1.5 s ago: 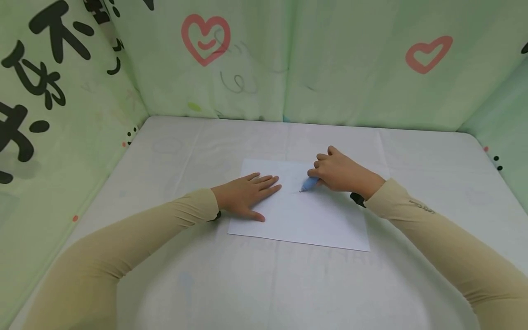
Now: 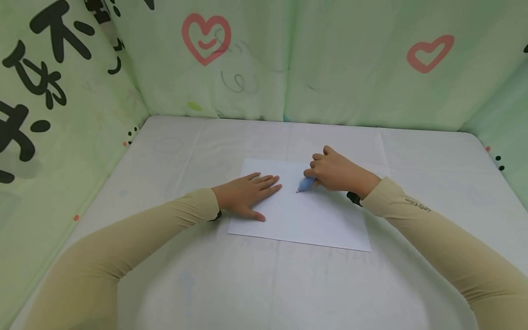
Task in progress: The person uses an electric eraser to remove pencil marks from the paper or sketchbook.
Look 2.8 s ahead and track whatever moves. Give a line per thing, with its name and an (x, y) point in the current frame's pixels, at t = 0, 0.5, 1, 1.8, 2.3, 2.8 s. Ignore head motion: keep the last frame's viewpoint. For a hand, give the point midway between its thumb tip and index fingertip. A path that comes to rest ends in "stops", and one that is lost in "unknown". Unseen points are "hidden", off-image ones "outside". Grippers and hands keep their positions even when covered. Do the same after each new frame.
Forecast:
blue electric eraser: (307, 183) (303, 183) (300, 183) (302, 184) (313, 176) (397, 169)
right hand: (320, 184) (315, 184) (311, 183) (313, 184) (326, 178) (404, 174)

